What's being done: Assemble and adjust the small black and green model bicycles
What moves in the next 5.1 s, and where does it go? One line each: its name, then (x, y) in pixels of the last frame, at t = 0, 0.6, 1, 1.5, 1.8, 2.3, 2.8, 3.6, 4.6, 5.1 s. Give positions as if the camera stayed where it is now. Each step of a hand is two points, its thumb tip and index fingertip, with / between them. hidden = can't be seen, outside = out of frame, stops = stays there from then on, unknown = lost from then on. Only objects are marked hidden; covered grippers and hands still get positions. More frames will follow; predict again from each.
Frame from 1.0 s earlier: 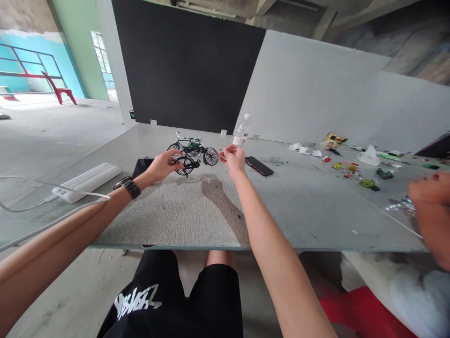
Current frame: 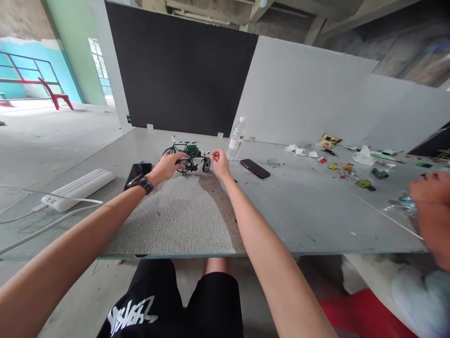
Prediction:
green model bicycle: (182, 149) (182, 149) (182, 149) (182, 149) (182, 149) (185, 149) (173, 127) hidden (104, 113) (89, 86)
left hand: (185, 164)/(188, 158) (187, 166)/(182, 167) (188, 167)/(184, 164) (169, 137)/(164, 138) (179, 149)/(172, 142) (175, 147)/(172, 147) (165, 127)/(162, 128) (176, 138)/(175, 140) (142, 130)/(142, 133) (149, 132)/(148, 135)
right hand: (213, 156)/(213, 155) (216, 157)/(215, 156) (216, 157)/(215, 156) (221, 153)/(220, 152) (221, 150)/(220, 149) (222, 149)/(221, 148) (221, 144)/(220, 145) (205, 203)/(205, 204) unknown

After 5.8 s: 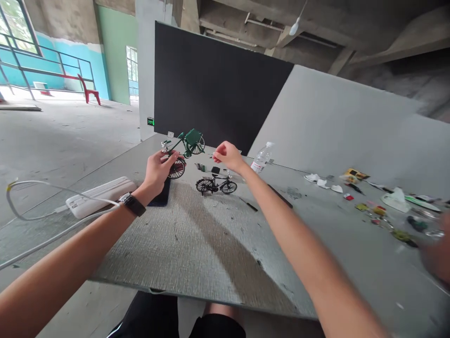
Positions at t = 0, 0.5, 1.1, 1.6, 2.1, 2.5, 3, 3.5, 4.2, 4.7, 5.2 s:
green model bicycle: (185, 150) (210, 167) (210, 173) (208, 173) (212, 174) (214, 173) (215, 173) (215, 173) (213, 174) (211, 202) (200, 212)
left hand: (181, 151)/(179, 154) (205, 167)/(204, 167) (208, 175)/(208, 170) (207, 177)/(208, 169) (211, 180)/(212, 171) (214, 182)/(214, 173) (214, 183)/(216, 174) (214, 184)/(216, 173) (215, 195)/(216, 176) (202, 224)/(207, 212) (194, 228)/(198, 222)
right hand: (215, 153)/(216, 152) (223, 181)/(215, 182) (211, 194)/(207, 192) (212, 194)/(207, 192) (216, 193)/(208, 191) (216, 194)/(207, 192) (217, 194)/(209, 193) (218, 192)/(209, 191) (213, 194)/(218, 186) (248, 185)/(246, 182) (215, 178)/(213, 172)

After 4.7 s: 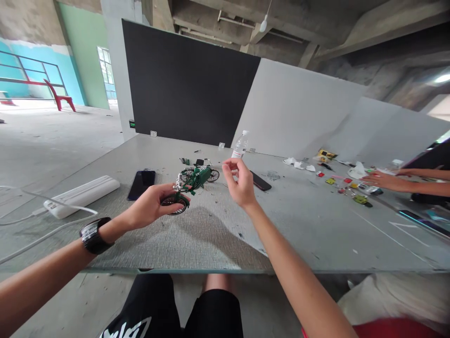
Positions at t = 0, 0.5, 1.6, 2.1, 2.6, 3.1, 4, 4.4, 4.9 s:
black model bicycle: (199, 172) (200, 174) (200, 170) (201, 162) (202, 163) (204, 166) stops
green model bicycle: (191, 186) (184, 198) stops
left hand: (185, 205)/(190, 196) (179, 213)/(184, 207) stops
right hand: (223, 166)/(222, 165) (198, 167)/(196, 162) (198, 165)/(197, 164) (197, 157)/(197, 154) (198, 158)/(203, 152) (203, 160)/(206, 158) (200, 156)/(205, 157) (209, 156)/(200, 156) (207, 159)/(201, 160)

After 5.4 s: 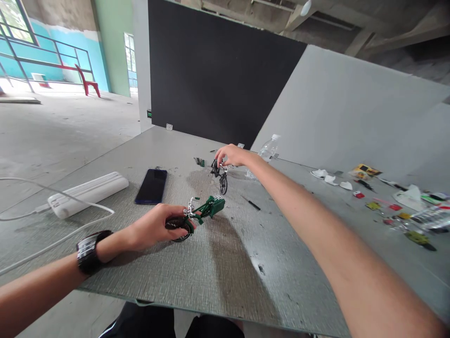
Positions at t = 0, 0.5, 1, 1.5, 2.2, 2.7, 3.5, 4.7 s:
black model bicycle: (219, 175) (219, 174) (214, 170) (210, 161) stops
right hand: (227, 164)/(219, 168) (225, 165)/(218, 167) (224, 162)/(218, 163) (218, 157)/(215, 155) (213, 159)/(211, 157) (212, 161)/(211, 159) (217, 163)/(217, 153) (226, 170)/(222, 162)

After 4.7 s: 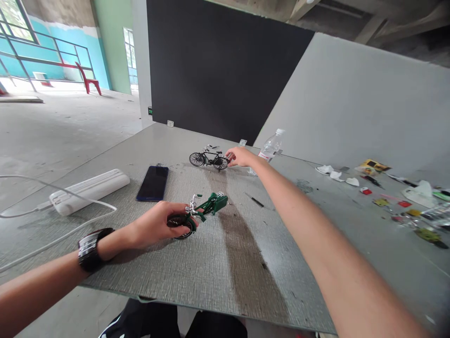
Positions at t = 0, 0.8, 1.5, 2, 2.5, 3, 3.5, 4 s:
green model bicycle: (201, 209) (201, 209) (203, 208) (203, 206) (211, 201) stops
left hand: (189, 229)/(197, 226) (190, 231)/(198, 226) (191, 228)/(200, 224) (194, 226)/(199, 221) (204, 216)/(209, 210) (206, 214)/(206, 208) (204, 214)/(205, 209) (203, 214)/(202, 204)
right hand: (228, 167)/(224, 158) (237, 166)/(237, 158) (232, 190)/(229, 195) (229, 204)/(231, 203) (228, 203)/(229, 204) stops

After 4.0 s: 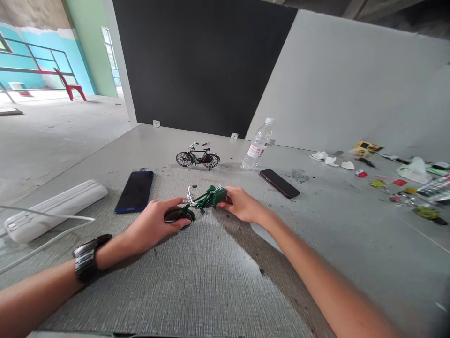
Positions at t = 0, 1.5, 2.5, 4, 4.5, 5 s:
left hand: (189, 220)/(190, 208) (189, 219)/(180, 220) (186, 216)/(180, 221) (185, 217)/(183, 205) (186, 172)/(180, 161) unknown
right hand: (215, 204)/(221, 204) (224, 195)/(222, 195) (188, 225)/(196, 224) (228, 181)/(230, 176) (225, 162)/(227, 159) (216, 159)/(214, 154)

